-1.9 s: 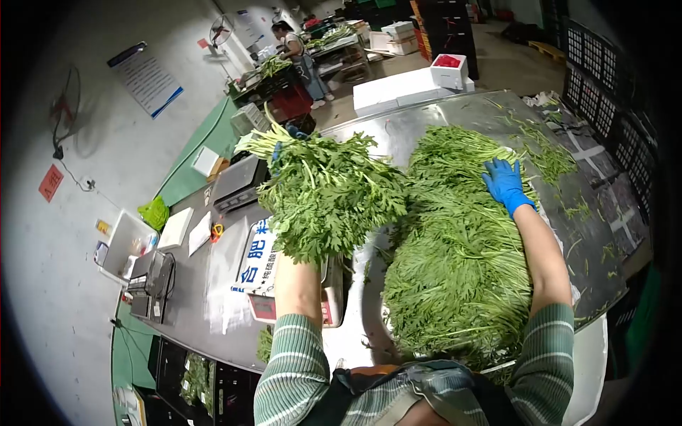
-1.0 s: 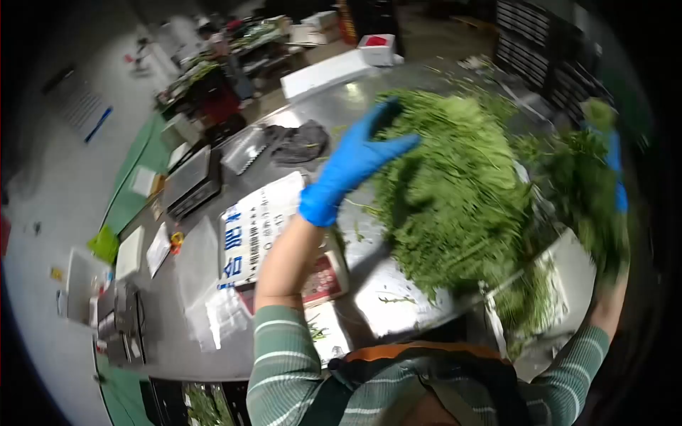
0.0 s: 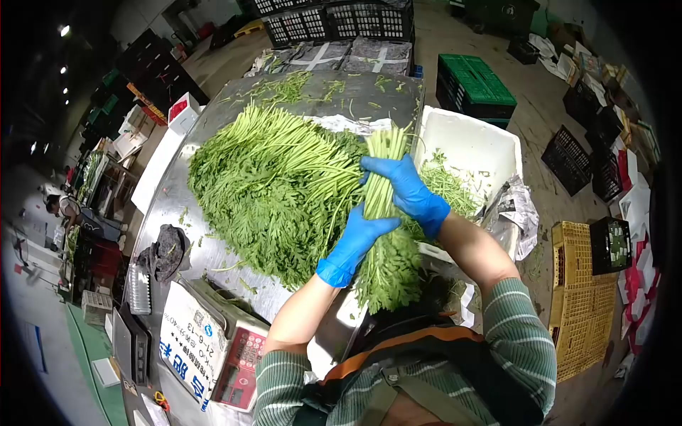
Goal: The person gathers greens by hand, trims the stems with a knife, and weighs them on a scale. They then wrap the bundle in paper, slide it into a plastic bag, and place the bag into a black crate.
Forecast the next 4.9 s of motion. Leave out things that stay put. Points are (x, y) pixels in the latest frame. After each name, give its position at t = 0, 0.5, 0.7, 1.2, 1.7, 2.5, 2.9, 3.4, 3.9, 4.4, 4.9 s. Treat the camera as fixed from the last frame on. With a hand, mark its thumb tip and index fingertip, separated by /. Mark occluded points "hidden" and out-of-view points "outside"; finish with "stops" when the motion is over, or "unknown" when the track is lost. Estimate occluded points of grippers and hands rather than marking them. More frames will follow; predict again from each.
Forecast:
large bunch of leafy greens: (386, 218) (371, 186) (387, 179) (427, 177) (424, 203) (436, 193) (193, 320) (185, 352) stops
wooden-handled knife: hidden (376, 165) (411, 144) (455, 153) (468, 189) (425, 140) (378, 139) hidden hidden hidden hidden
left hand: (398, 221)/(389, 203) (368, 179)/(372, 176) (380, 168)/(387, 164) (426, 161)/(437, 158) (432, 182)/(428, 178) (445, 177)/(435, 159) (190, 306)/(164, 286) (206, 343)/(172, 324) (281, 404)/(259, 386) (285, 404)/(268, 389) (302, 403)/(271, 388)
right hand: (369, 160)/(364, 150) (378, 168)/(383, 167) (417, 148)/(412, 151) (454, 157)/(451, 146) (469, 199)/(469, 194) (430, 161)/(428, 160) (374, 147)/(371, 143) (320, 128)/(313, 121) (296, 356)/(293, 350) (316, 393)/(314, 394) (448, 250)/(443, 243)

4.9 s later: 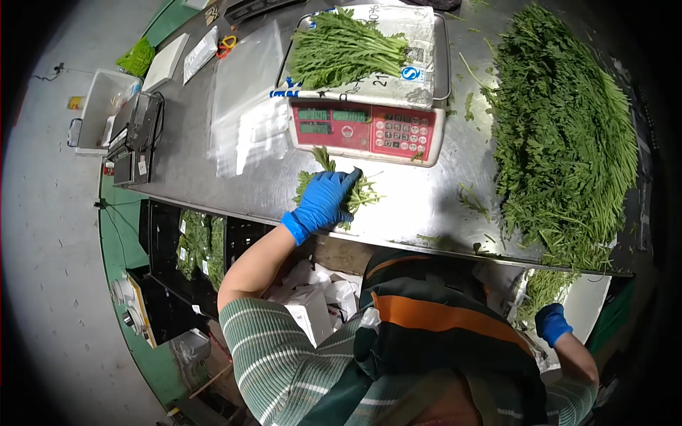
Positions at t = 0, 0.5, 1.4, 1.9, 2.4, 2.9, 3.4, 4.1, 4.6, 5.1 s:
small handful of leafy greens: (339, 190) (313, 31) hidden hidden hidden hidden hidden hidden hidden hidden
bunch of long-stemmed greens: hidden hidden (619, 103) (619, 105) (615, 105) (616, 113) outside (590, 60) (643, 213) (607, 333)
left hand: (350, 217)/(358, 173) (355, 56)/(358, 36) (428, 256)/(431, 225) (587, 216)/(605, 188) (628, 128)/(624, 116) (631, 134)/(629, 114) unknown
right hand: (528, 326)/(531, 317) (506, 280)/(507, 270) (626, 160)/(632, 147) (629, 155)/(631, 145) unknown

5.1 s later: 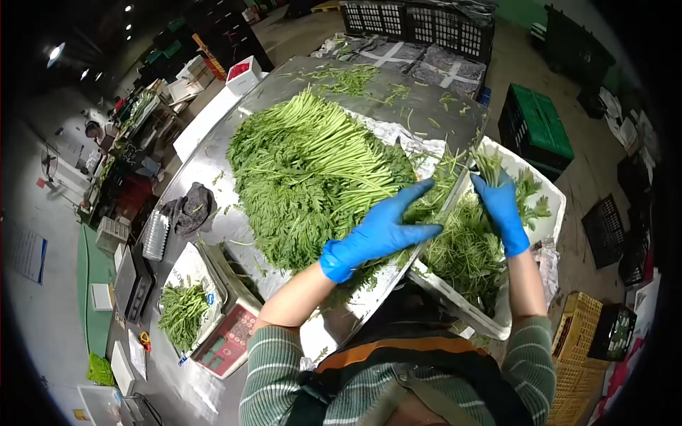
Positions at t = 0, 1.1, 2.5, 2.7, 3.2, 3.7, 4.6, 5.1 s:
bunch of long-stemmed greens: (492, 202) (396, 218) (410, 249) (359, 266) (263, 374) (194, 384) (162, 341) hidden
wooden-handled knife: hidden (460, 166) (427, 161) (413, 164) hidden hidden hidden hidden
left hand: (440, 234)/(429, 180) (396, 198)/(399, 191) (429, 228)/(427, 215) (369, 240)/(363, 214) (260, 371)/(267, 355) (190, 385)/(186, 372) (140, 320)/(124, 299) (154, 306)/(145, 289)
right hand: (473, 174)/(476, 163) (463, 171)/(450, 164) (428, 168)/(430, 163) (407, 161)/(403, 152) (245, 338)/(241, 322) (279, 305)/(283, 303) (228, 324)/(218, 317) (186, 341)/(180, 333)

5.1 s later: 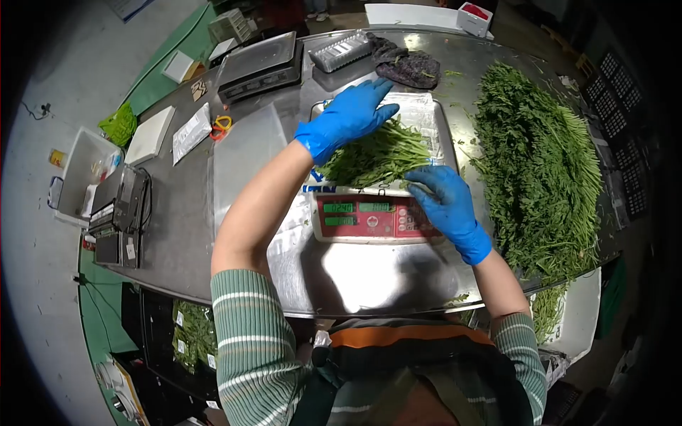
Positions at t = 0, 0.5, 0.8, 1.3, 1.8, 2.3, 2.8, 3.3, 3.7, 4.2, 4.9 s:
large bunch of leafy greens: (373, 152) (365, 136) (364, 133) (374, 147) stops
few leafy sprigs: hidden hidden hidden (492, 112) (564, 181) (479, 196) (438, 236) (411, 239) (440, 226) (430, 236) (405, 241)
left hand: (395, 109)/(388, 81) (413, 161)/(422, 144) (414, 174)/(422, 152) (422, 150)/(431, 128) (390, 127)/(395, 107) (373, 156)/(384, 136) (433, 239)/(446, 213) (435, 209)/(437, 213) (455, 201)/(457, 203) (453, 218)/(455, 223) (422, 207)/(430, 209)
right hand: (413, 186)/(414, 170) (412, 142)/(417, 139) (411, 129)/(412, 128) (499, 158)/(500, 157) (581, 231)/(578, 223) (491, 222)/(489, 218) (467, 243)/(464, 218) (454, 173)/(452, 173) (464, 210)/(466, 204) (466, 221)/(463, 209) (472, 159)/(471, 159)

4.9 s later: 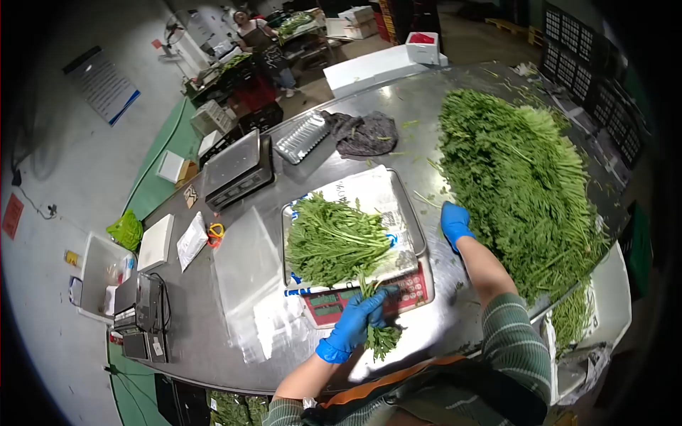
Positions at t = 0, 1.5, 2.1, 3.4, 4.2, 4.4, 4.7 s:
large bunch of leafy greens: (336, 241) (336, 241) (333, 227) hidden hidden hidden hidden
few leafy sprigs: (376, 323) (393, 335) stops
printed white wrapping sheet: (352, 227) (352, 227) (349, 237) (348, 256) (205, 368) (201, 373) (210, 361)
clear plastic bag: hidden hidden hidden hidden (259, 314) (253, 297) (250, 299)
left hand: (382, 292)/(394, 289) (417, 350)/(422, 326) (350, 230)/(359, 233) (347, 293)/(343, 255) (197, 384)/(182, 374) (193, 386)/(180, 377) (197, 378)/(185, 368)
right hand: (446, 208)/(446, 208) (506, 279)/(509, 264) (365, 247)/(366, 239) (370, 250)/(368, 236) (244, 307)/(247, 302) (251, 293)/(253, 291) (250, 297)/(250, 295)

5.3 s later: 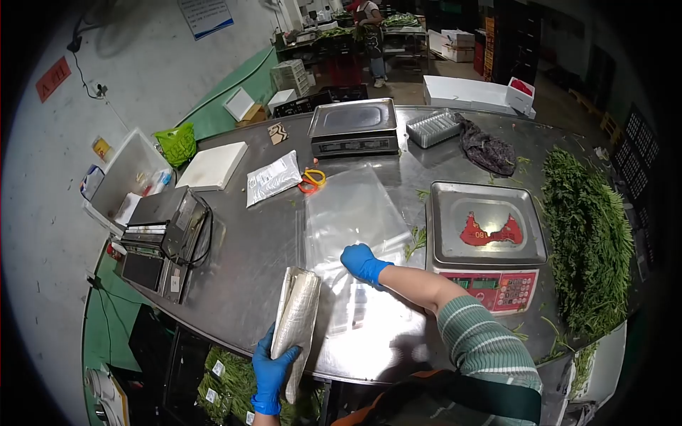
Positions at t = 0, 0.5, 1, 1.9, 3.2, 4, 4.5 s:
large bunch of leafy greens: hidden hidden hidden hidden (372, 288) (376, 306) (363, 313)
printed white wrapping sheet: (295, 325) (302, 322) (325, 327) (347, 307) (393, 288) (547, 50) (475, 243)
clear plastic bag: (357, 245) (355, 252) (353, 263) (371, 263) (381, 321) (381, 313) (364, 311)
left hand: (299, 349)/(277, 326) (303, 350)/(279, 326) (326, 351)/(305, 326) (328, 351)/(321, 331) (314, 308)/(330, 271) (335, 291)/(354, 248) (395, 351)/(392, 322)
right hand: (350, 263)/(351, 261) (343, 266)/(349, 261) (349, 276)/(356, 272) (309, 335)/(306, 324) (419, 262)/(410, 272) (574, 124)/(575, 104) (449, 321)/(442, 310)

